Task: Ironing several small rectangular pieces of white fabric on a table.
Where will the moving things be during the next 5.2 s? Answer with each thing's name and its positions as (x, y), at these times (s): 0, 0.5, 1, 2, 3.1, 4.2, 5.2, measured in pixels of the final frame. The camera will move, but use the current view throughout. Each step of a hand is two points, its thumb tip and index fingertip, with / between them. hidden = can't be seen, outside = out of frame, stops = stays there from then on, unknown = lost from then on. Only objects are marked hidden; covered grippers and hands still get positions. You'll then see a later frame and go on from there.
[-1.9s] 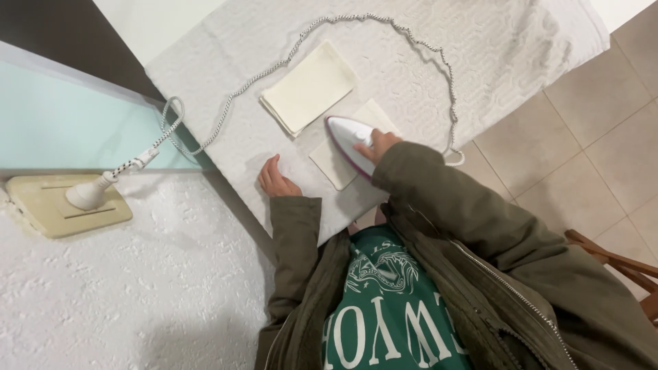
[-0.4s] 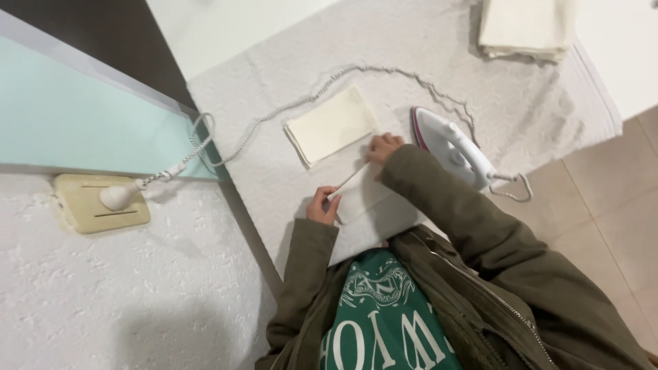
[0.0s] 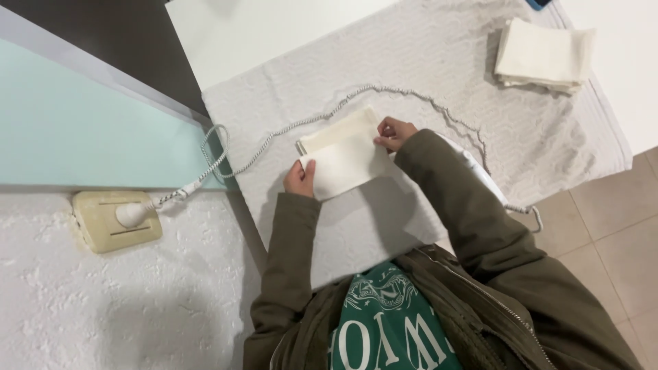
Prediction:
white and purple iron: (471, 170) (471, 170) (471, 170) (471, 170) (471, 170) (471, 170) (397, 186)
small white fabric rectangle: (345, 163) (342, 137) (336, 135) stops
small white fabric rectangle: (543, 52) (543, 52) (541, 36) (387, 209) (356, 200) stops
left hand: (312, 161)/(311, 158) (314, 148)/(306, 143) (295, 180)/(293, 178) (399, 189)/(381, 182) (319, 227)/(323, 218) (318, 196)/(313, 192) (338, 214)/(328, 191)
right hand: (375, 140)/(380, 134) (374, 112)/(378, 103) (507, 66)/(514, 54) (407, 200)/(405, 173) (398, 201)/(388, 193) (367, 199)/(381, 164) (396, 179)/(414, 184)

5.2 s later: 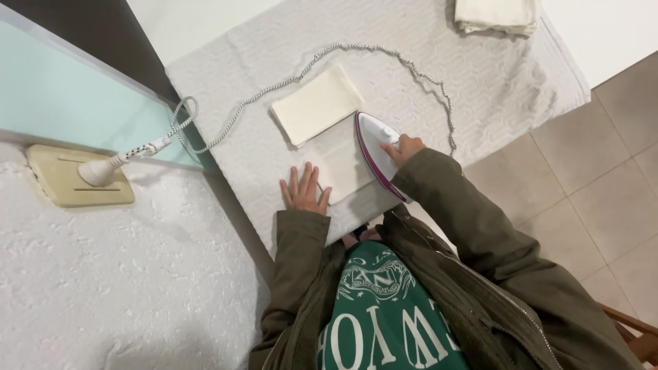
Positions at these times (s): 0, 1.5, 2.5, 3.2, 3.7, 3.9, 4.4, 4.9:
left hand: (330, 190)/(316, 169) (329, 167)/(325, 156) (267, 185)/(251, 169) (353, 201)/(349, 192) (356, 201)/(353, 196) (356, 201)/(353, 199) (245, 191)/(245, 193) (245, 197)/(225, 179)

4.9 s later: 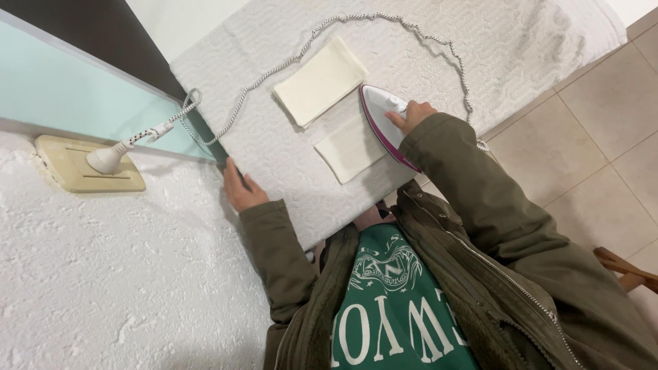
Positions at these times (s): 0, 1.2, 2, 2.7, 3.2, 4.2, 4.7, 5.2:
white and purple iron: (390, 122) (355, 144) (346, 163) (335, 160) (341, 171) (343, 171) (337, 164) (347, 173)
left hand: (248, 176)/(227, 159) (301, 161)/(289, 144) (296, 164)/(282, 145) (308, 169)/(290, 151) stops
right hand: (386, 116)/(409, 119) (356, 144)/(372, 141) (342, 162)/(360, 151) (334, 164)/(353, 157) (341, 172)/(360, 162) (343, 170)/(363, 161) (337, 164)/(358, 158) (346, 171)/(365, 165)

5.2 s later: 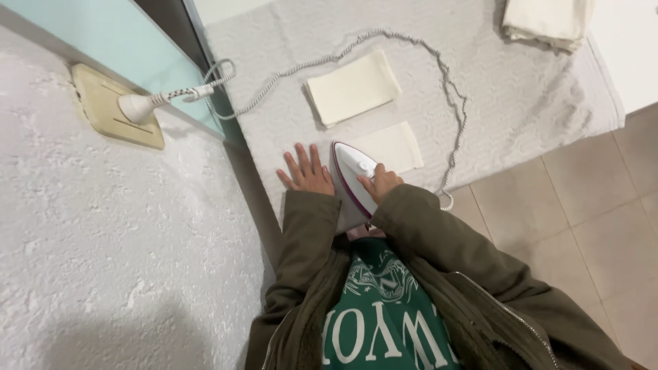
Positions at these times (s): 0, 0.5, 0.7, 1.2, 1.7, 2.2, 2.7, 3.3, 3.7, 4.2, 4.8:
white and purple iron: (358, 177) (352, 164) (354, 166) (361, 165) (361, 156) (372, 161) (379, 156) (387, 155) (394, 154) (404, 152) (414, 145)
left hand: (324, 167)/(311, 144) (322, 167)/(310, 145) (323, 167)/(310, 145) (323, 168)/(311, 146) (324, 170)/(312, 147) (348, 172)/(338, 150) (348, 172)/(337, 148) (363, 163)/(353, 139) (367, 162)/(358, 137) stops
right hand: (358, 175)/(376, 173) (352, 165)/(371, 165) (352, 164)/(372, 162) (362, 165)/(382, 163) (363, 158)/(383, 159) (373, 157)/(392, 160) (380, 152)/(400, 154) (388, 148)/(407, 152) (396, 145)/(415, 151) (406, 140)/(424, 148) (415, 132)/(435, 139)

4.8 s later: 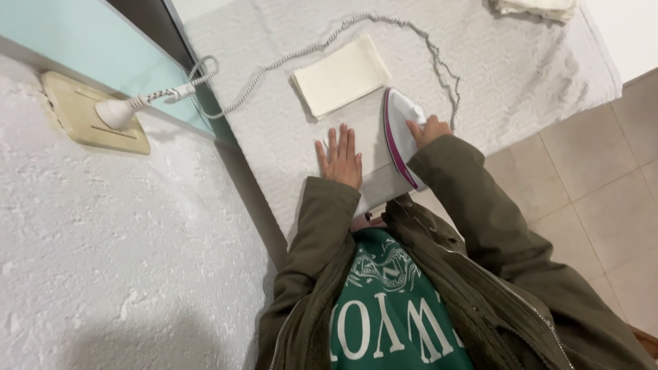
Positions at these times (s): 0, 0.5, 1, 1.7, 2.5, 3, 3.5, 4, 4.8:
white and purple iron: (407, 136) (410, 127) (413, 130) (406, 125) (412, 134) (408, 131) (413, 139) (418, 134) (383, 139)
left hand: (360, 155)/(350, 129) (359, 155)/(351, 130) (359, 155)/(350, 130) (359, 154)/(349, 130) (358, 154)/(350, 129) (358, 153)/(350, 129) (357, 152)/(349, 128) (358, 153)/(350, 127) (296, 182)/(279, 164)
right hand: (408, 122)/(429, 128) (412, 114)/(431, 125) (413, 114)/(432, 122) (406, 113)/(426, 121) (412, 124)/(432, 131) (408, 122)/(428, 129) (414, 124)/(433, 130) (419, 121)/(437, 131) (381, 147)/(393, 126)

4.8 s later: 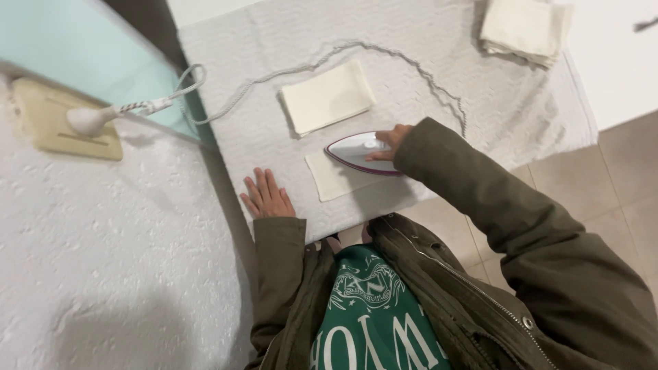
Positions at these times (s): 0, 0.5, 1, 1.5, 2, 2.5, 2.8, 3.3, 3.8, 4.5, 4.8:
white and purple iron: (370, 153) (333, 152) (338, 176) (334, 164) (331, 161) (338, 157) (352, 174) (364, 163) (374, 155) (388, 163) (390, 161)
left hand: (282, 190)/(267, 170) (280, 194)/(266, 175) (280, 192)/(266, 173) (280, 193)/(266, 173) (281, 193)/(267, 173) (281, 193)/(267, 174) (281, 192)/(268, 173) (286, 184)/(268, 166) (349, 165)/(337, 140) (352, 162)/(347, 138) (353, 165)/(349, 139)
right hand: (368, 160)/(380, 142) (332, 164)/(344, 141) (341, 186)/(345, 160) (330, 175)/(345, 155) (326, 167)/(344, 149) (333, 164)/(350, 148) (351, 186)/(362, 163) (362, 172)/(379, 158) (377, 157)/(394, 156) (391, 156)/(406, 157) (392, 155)/(407, 156)

